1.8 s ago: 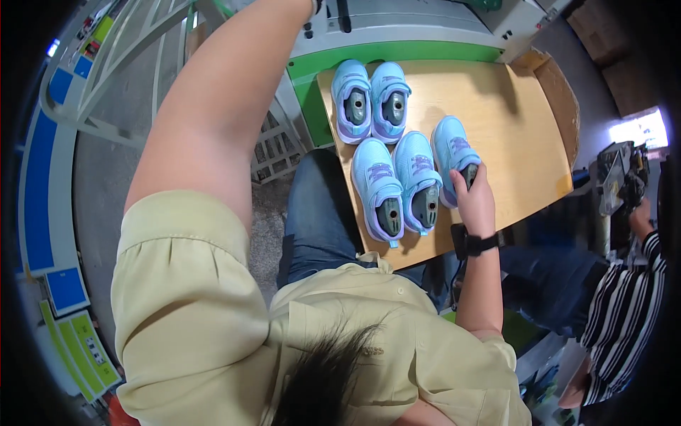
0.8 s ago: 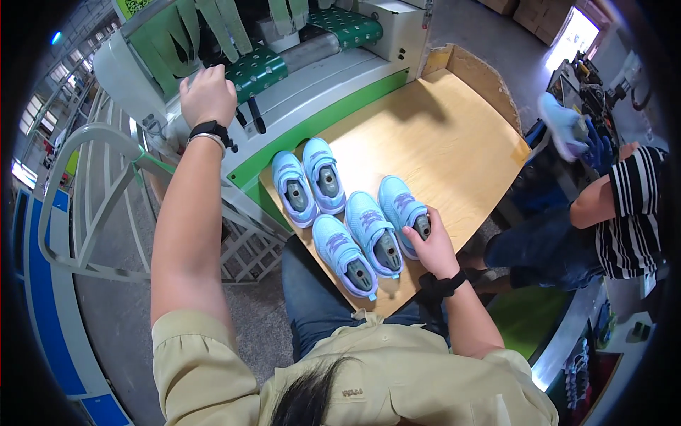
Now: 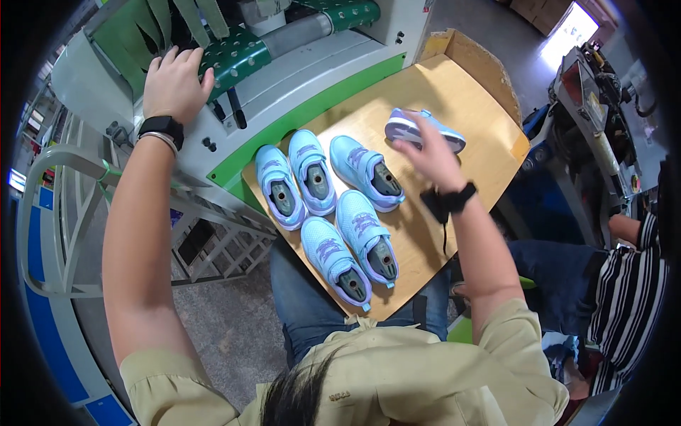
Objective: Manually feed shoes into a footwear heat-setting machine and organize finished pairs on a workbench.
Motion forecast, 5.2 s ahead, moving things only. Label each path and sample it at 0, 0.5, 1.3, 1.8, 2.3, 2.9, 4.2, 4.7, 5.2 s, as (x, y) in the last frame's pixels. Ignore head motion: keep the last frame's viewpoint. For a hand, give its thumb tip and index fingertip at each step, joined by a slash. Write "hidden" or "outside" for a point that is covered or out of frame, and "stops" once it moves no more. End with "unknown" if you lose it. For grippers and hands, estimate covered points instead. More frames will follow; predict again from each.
light blue and purple sneaker: (366, 173) (366, 173) (362, 172) (337, 143) (332, 146) stops
light blue and purple sneaker: (424, 130) (458, 182) (381, 142) (362, 119) (363, 137) (363, 137) (363, 137) (363, 137) (378, 134)
light blue and purple sneaker: hidden hidden hidden hidden (547, 176) (547, 176) (434, 156) outside outside
left hand: (208, 67)/(199, 47) (208, 72)/(204, 43) (215, 72)/(208, 42) (220, 70)/(212, 40) (213, 77)/(204, 46) (214, 74)/(208, 47) (210, 71)/(202, 42) (228, 75)/(216, 44) (222, 75)/(211, 41)
right hand: (400, 146)/(410, 115) (473, 192)/(471, 160) (384, 171)/(380, 140) (348, 153)/(362, 121) (387, 240)/(380, 219) (409, 186)/(408, 163) (435, 174)/(455, 149) outside (401, 132)/(409, 108)

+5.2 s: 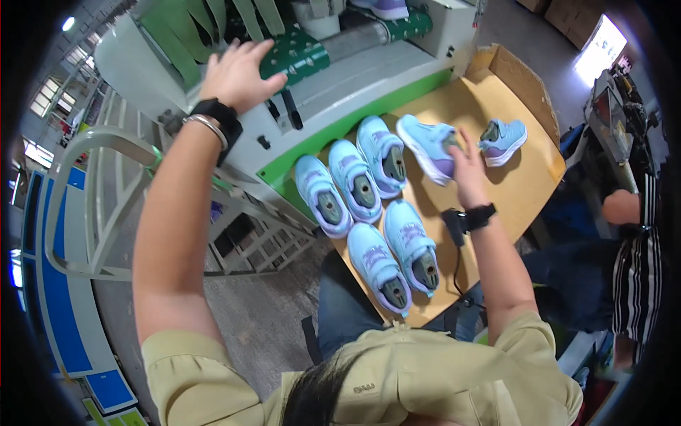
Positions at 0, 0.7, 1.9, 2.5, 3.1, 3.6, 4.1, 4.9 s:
light blue and purple sneaker: (381, 157) (381, 157) (381, 157) (383, 152) (293, 32) (272, 23) stops
light blue and purple sneaker: (428, 148) (273, 26) (273, 26) (273, 26) (273, 26) hidden hidden hidden
light blue and purple sneaker: (502, 142) (502, 142) (399, 3) outside stops
light blue and purple sneaker: hidden hidden hidden hidden (522, 155) (522, 155) (466, 116) (435, 142)
left hand: (278, 75)/(267, 40) (275, 74)/(253, 40) (277, 78)/(256, 42) (278, 67)/(258, 34) (285, 73)/(266, 38) (276, 76)/(267, 46) (273, 79)/(263, 50) (277, 69)/(264, 39)
right hand: (450, 148)/(457, 125) (416, 98)/(434, 73) (402, 18)/outside (392, 168)/(401, 134) (299, 32)/(315, 3) (410, 119)/(422, 97) (461, 148)/(479, 116) (445, 148)/(455, 130)

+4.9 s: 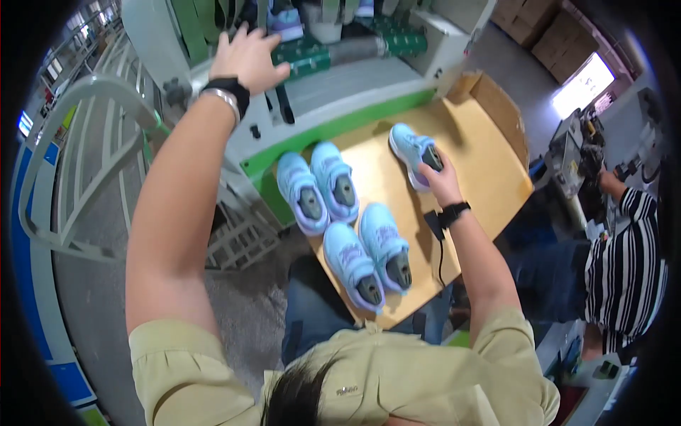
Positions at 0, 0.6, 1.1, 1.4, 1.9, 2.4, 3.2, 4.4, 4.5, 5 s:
light blue and purple sneaker: (303, 193) (303, 193) (303, 193) (303, 193) (303, 193) (303, 193) (303, 193) (278, 224) (269, 225) (269, 225)
light blue and purple sneaker: (335, 182) (335, 182) (342, 170) (326, 29) (289, 29) (289, 29) (289, 29) hidden hidden hidden
light blue and purple sneaker: (415, 155) (386, 10) (388, 14) (388, 14) (388, 14) (388, 14) (388, 14) hidden hidden hidden
light blue and purple sneaker: (450, 115) (450, 115) (450, 115) (450, 115) (437, 126) (420, 140) (400, 34) hidden hidden hidden
left hand: (281, 67)/(275, 35) (283, 73)/(279, 30) (282, 76)/(277, 31) (284, 73)/(274, 37) (283, 69)/(277, 43) (278, 69)/(269, 41) (284, 72)/(275, 44) (293, 67)/(277, 41) (288, 64)/(274, 38) (299, 59)/(281, 33)
right hand: (421, 164)/(431, 149) (369, 43)/(397, 8) (358, 161)/(363, 139) (333, 30)/(342, 6) (393, 132)/(403, 118) (421, 157)/(441, 145) (410, 42)/(429, 28) (297, 254)/(291, 234) (303, 253)/(306, 232) (366, 299)/(361, 253)

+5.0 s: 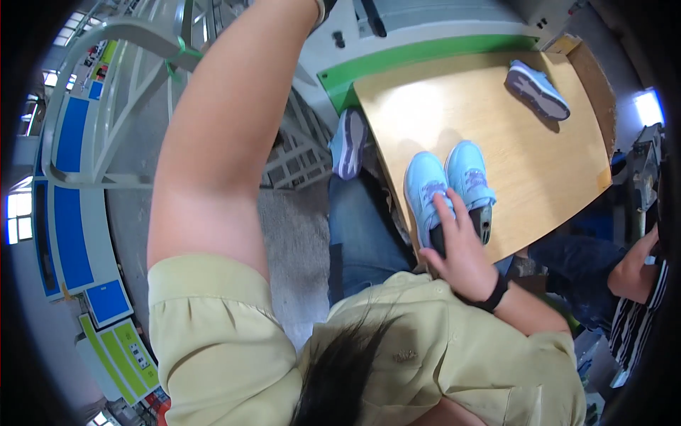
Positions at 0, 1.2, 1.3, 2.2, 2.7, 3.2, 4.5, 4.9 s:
light blue and purple sneaker: (429, 200) hidden hidden outside hidden hidden hidden hidden
light blue and purple sneaker: (470, 189) (470, 189) (470, 189) (459, 195) (465, 196) (463, 195) (456, 196) (433, 195)
light blue and purple sneaker: hidden hidden hidden (590, 156) (590, 156) (590, 156) (541, 188) (493, 186)
left hand: outside outside (386, 13)/outside (336, 142)/(336, 142) (333, 177)/(333, 176) (304, 240)/(299, 235) (413, 224)/(412, 182) (456, 226)/(464, 175)
right hand: (429, 248)/(435, 196) (469, 116)/(466, 85) (473, 198)/(479, 158) (444, 235)/(470, 194) (463, 239)/(485, 198) (463, 235)/(485, 198) (524, 196)/(537, 193) (529, 108)/(548, 91)

